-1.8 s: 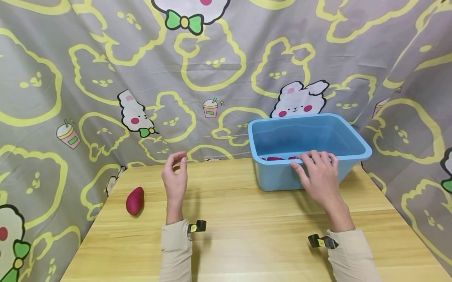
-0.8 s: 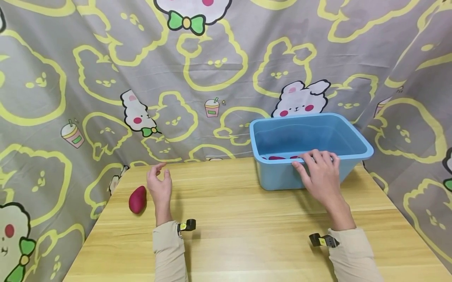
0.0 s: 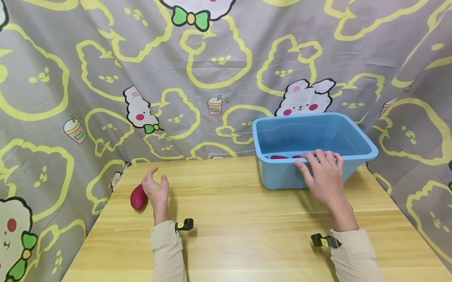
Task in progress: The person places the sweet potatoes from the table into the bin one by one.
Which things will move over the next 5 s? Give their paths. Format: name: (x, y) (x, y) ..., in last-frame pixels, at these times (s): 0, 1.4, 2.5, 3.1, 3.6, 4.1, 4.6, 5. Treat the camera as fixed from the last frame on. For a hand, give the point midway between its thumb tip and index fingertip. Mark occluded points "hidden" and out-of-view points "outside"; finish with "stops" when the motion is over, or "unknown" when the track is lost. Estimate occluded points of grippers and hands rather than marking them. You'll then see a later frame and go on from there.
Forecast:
purple sweet potato: (138, 197) (132, 202) (154, 190) (154, 185) (151, 177) (149, 172) (151, 169) (155, 167)
left hand: (159, 174) (148, 179) (152, 192) (151, 185) (149, 176) (147, 171) (149, 168) (153, 166)

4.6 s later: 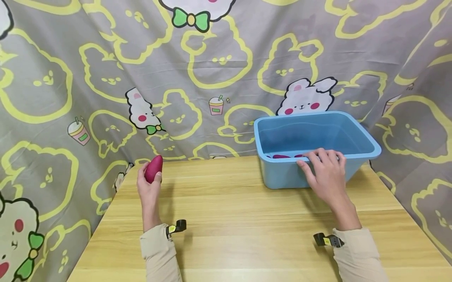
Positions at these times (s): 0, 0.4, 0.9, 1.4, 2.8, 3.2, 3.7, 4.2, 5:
purple sweet potato: (153, 169) (157, 167) (161, 165) (164, 163) (176, 160) (179, 160) (182, 160) (184, 160) (188, 159)
left hand: (152, 169) (155, 166) (160, 163) (163, 161) (177, 157) (179, 157) (182, 157) (184, 157) (188, 157)

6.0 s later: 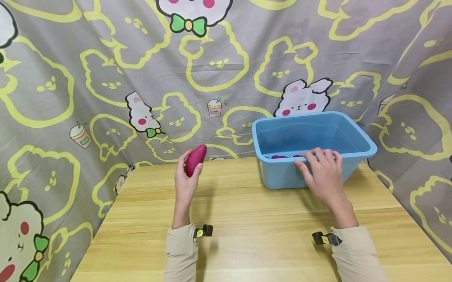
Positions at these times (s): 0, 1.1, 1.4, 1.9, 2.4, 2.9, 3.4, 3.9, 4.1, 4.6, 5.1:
purple sweet potato: (196, 160) (207, 161) (212, 160) (218, 159) (224, 160) (229, 159) (236, 156) (247, 147) (252, 147) (267, 147) (272, 152)
left hand: (196, 157) (209, 158) (213, 158) (219, 157) (225, 157) (231, 156) (237, 154) (246, 147) (250, 145) (266, 144) (267, 145)

